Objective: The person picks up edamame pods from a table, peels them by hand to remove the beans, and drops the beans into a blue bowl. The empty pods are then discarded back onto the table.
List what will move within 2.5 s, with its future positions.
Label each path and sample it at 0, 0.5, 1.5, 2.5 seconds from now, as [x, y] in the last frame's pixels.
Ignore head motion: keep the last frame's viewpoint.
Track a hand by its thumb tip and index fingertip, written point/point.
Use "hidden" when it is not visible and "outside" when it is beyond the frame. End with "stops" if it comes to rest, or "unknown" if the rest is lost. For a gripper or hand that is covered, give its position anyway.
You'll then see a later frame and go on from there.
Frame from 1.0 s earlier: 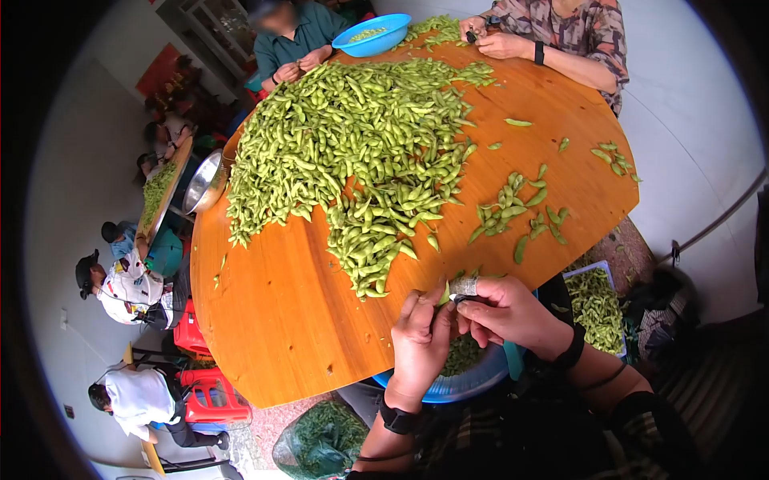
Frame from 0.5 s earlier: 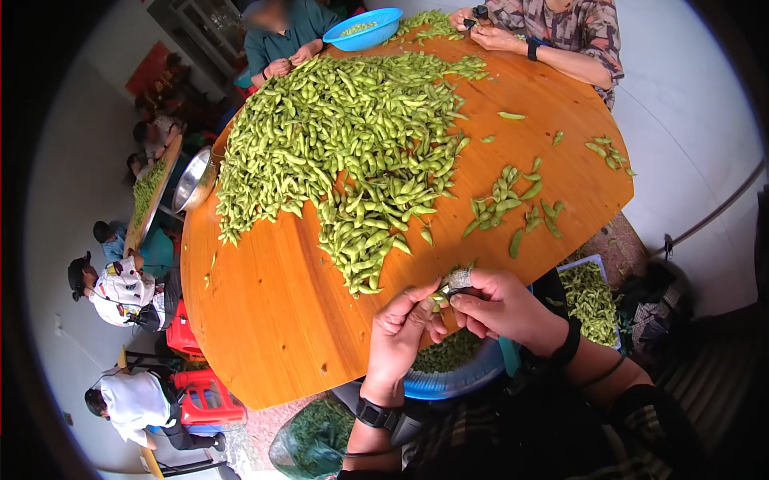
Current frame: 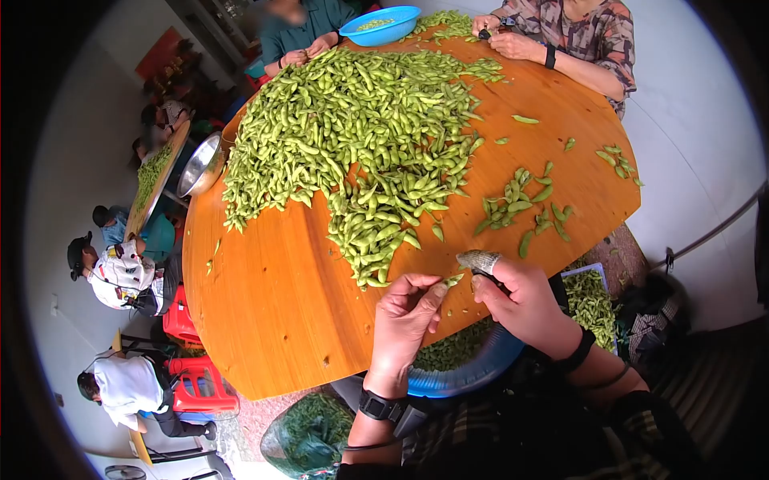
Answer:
green edamame pod: [452, 282] [450, 286] [445, 294] [514, 223]
left hand: [435, 286]/[436, 277] [433, 282]/[432, 266] [437, 295]/[445, 274] [444, 344]/[462, 310]
right hand: [477, 283]/[467, 263] [459, 301]/[460, 307] [462, 297]/[459, 302] [527, 225]/[516, 220]

